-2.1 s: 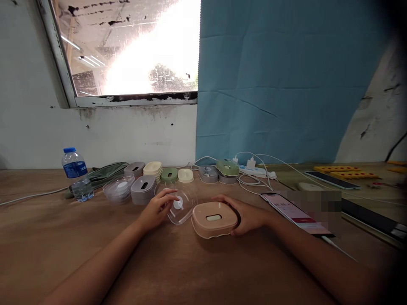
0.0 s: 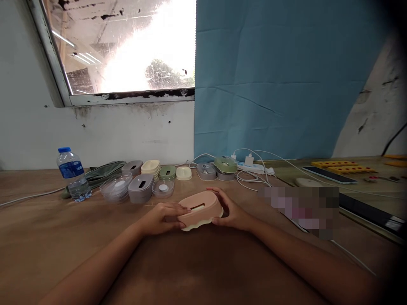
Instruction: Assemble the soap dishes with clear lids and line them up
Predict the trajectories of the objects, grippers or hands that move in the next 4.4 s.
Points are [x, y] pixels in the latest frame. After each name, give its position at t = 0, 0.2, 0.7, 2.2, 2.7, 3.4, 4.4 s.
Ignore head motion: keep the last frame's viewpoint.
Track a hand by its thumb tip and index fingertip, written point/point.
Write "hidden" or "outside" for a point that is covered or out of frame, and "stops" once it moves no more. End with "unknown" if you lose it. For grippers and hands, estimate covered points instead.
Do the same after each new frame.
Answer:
pink slotted soap dish tray: [199, 208] [190, 197] [145, 173] [141, 178] stops
cream soap dish base: [200, 224] [198, 218] [198, 218] [196, 213] [190, 175] [182, 171] [182, 172]
left hand: [183, 228]/[193, 213] [178, 214]/[183, 204] [148, 186]/[149, 177] [147, 190]/[151, 178] [161, 201]/[169, 191] stops
right hand: [214, 224]/[208, 189] [217, 224]/[209, 187] [215, 232]/[206, 210] [218, 223]/[213, 221] [194, 188]/[192, 187] [182, 177]/[183, 174] [191, 186]/[186, 180]

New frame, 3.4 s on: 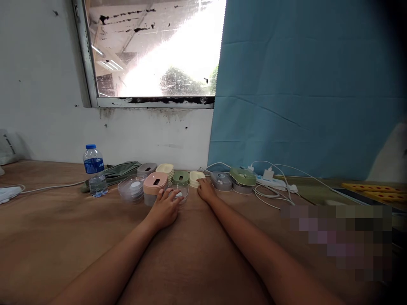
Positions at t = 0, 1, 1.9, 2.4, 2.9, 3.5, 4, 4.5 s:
clear soap dish lid: [221, 179] [221, 179] [220, 178] [229, 194] [223, 213] [230, 212] [194, 188] [176, 189]
grey slotted soap dish tray: [221, 183] [221, 183] [219, 183] [231, 200] [230, 221] [235, 225] stops
cream soap dish base: hidden hidden hidden [230, 208] [230, 234] [237, 240] [237, 240] [234, 241]
left hand: [176, 208]/[185, 198] [175, 207]/[184, 198] [173, 204]/[183, 198] [175, 206]/[183, 197] [203, 223]/[207, 208] [208, 231]/[227, 226] [188, 206]/[198, 203] [177, 198]/[184, 195]
right hand: [197, 184]/[197, 181] [207, 195]/[201, 187] [222, 191]/[222, 178] [234, 205]/[236, 197] [237, 230]/[235, 215] [249, 194]/[239, 198] [246, 202]/[242, 199] [238, 214]/[237, 216]

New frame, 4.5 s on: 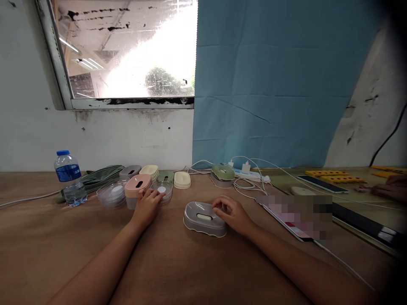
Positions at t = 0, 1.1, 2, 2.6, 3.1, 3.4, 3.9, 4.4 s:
grey slotted soap dish tray: [205, 219] [200, 227] [189, 191] [174, 167] [172, 173] [172, 172] [165, 174] [165, 174]
cream soap dish base: [205, 233] [200, 244] [193, 231] [198, 229] [196, 229] [195, 230] [199, 213] [188, 173]
left hand: [159, 198]/[166, 195] [185, 251]/[195, 231] [181, 195]/[182, 189] [177, 172]/[174, 171] [173, 177]/[172, 175] [174, 176]/[172, 173] [175, 209]/[179, 205] [169, 206]/[172, 204]
right hand: [214, 207]/[214, 210] [215, 251]/[200, 210] [211, 244]/[209, 193] [213, 246]/[202, 210] [211, 244]/[200, 211] [215, 242]/[200, 221] [221, 224]/[210, 222] [189, 178]/[187, 176]

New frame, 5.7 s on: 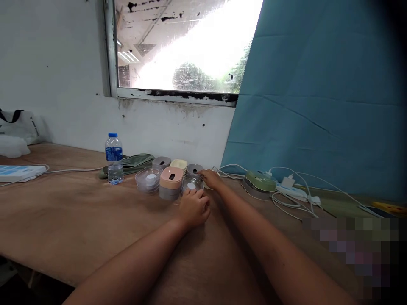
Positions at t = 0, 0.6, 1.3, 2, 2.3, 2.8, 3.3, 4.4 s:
clear soap dish lid: [261, 178] [255, 176] [230, 204] [233, 211] [236, 212] [251, 215] [238, 212] [193, 184]
green slotted soap dish tray: [261, 183] [255, 180] [233, 213] [244, 222] [253, 225] [266, 227] stops
cream soap dish base: hidden hidden [236, 223] [247, 236] [257, 240] [262, 241] stops
left hand: [209, 208]/[208, 206] [206, 206]/[206, 206] [193, 200]/[203, 197] [200, 203]/[208, 194] [224, 227]/[234, 210] [225, 227]/[246, 229] [229, 234]/[246, 231] [185, 192]/[199, 188]
right hand: [203, 176]/[196, 173] [254, 184]/[264, 175] [241, 227]/[237, 204] [250, 228]/[244, 209] [250, 228]/[244, 208] [266, 205]/[263, 202] [258, 204]/[252, 201] [254, 206]/[250, 211]

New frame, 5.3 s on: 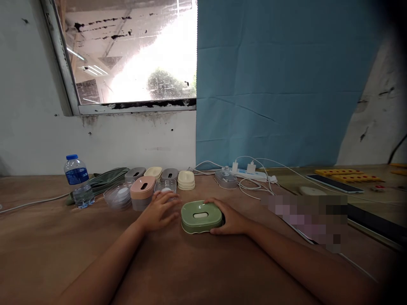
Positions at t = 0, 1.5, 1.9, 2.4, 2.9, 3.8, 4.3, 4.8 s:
green slotted soap dish tray: [201, 216] [199, 216] [196, 206] [184, 162] [176, 169] [174, 170] [174, 170] [169, 172]
cream soap dish base: [200, 231] [199, 236] [214, 213] [207, 205] [209, 204] [208, 204] [208, 204] [206, 208]
left hand: [176, 214]/[183, 203] [188, 231]/[195, 218] [187, 230]/[195, 221] [182, 175]/[183, 170] [176, 174]/[175, 172] [175, 175]/[175, 174] [175, 176]/[175, 174] [193, 185]/[196, 181]
right hand: [214, 233]/[205, 203] [215, 236]/[206, 193] [210, 222]/[212, 189] [209, 218]/[207, 205] [210, 217]/[207, 204] [210, 218]/[207, 204] [210, 218]/[207, 204] [224, 218]/[211, 210]

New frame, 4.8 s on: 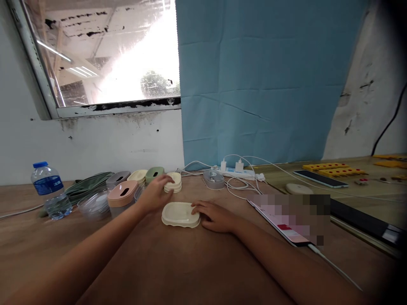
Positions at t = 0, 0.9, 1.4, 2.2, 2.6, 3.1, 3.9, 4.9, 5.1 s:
cream soap dish base: [181, 214] [180, 175] [173, 176] stops
grey soap dish with clear lid: [214, 179] [214, 179] [214, 179] [214, 179] [214, 179] [209, 178] [194, 214] [190, 221] [189, 223]
left hand: [172, 189]/[176, 184] [153, 209]/[153, 208] [158, 217]/[159, 216] [159, 221]/[161, 220] [158, 221]/[160, 220] [158, 221]/[161, 220] [160, 219]/[163, 212] [169, 239]/[167, 208] [169, 240]/[167, 210]
right hand: [205, 222]/[193, 215] [183, 184]/[181, 181] [177, 181]/[174, 179] [175, 190]/[170, 180] [176, 187]/[173, 173] [208, 185]/[211, 174] [202, 224]/[197, 211] [199, 230]/[195, 213] [197, 237]/[194, 217]

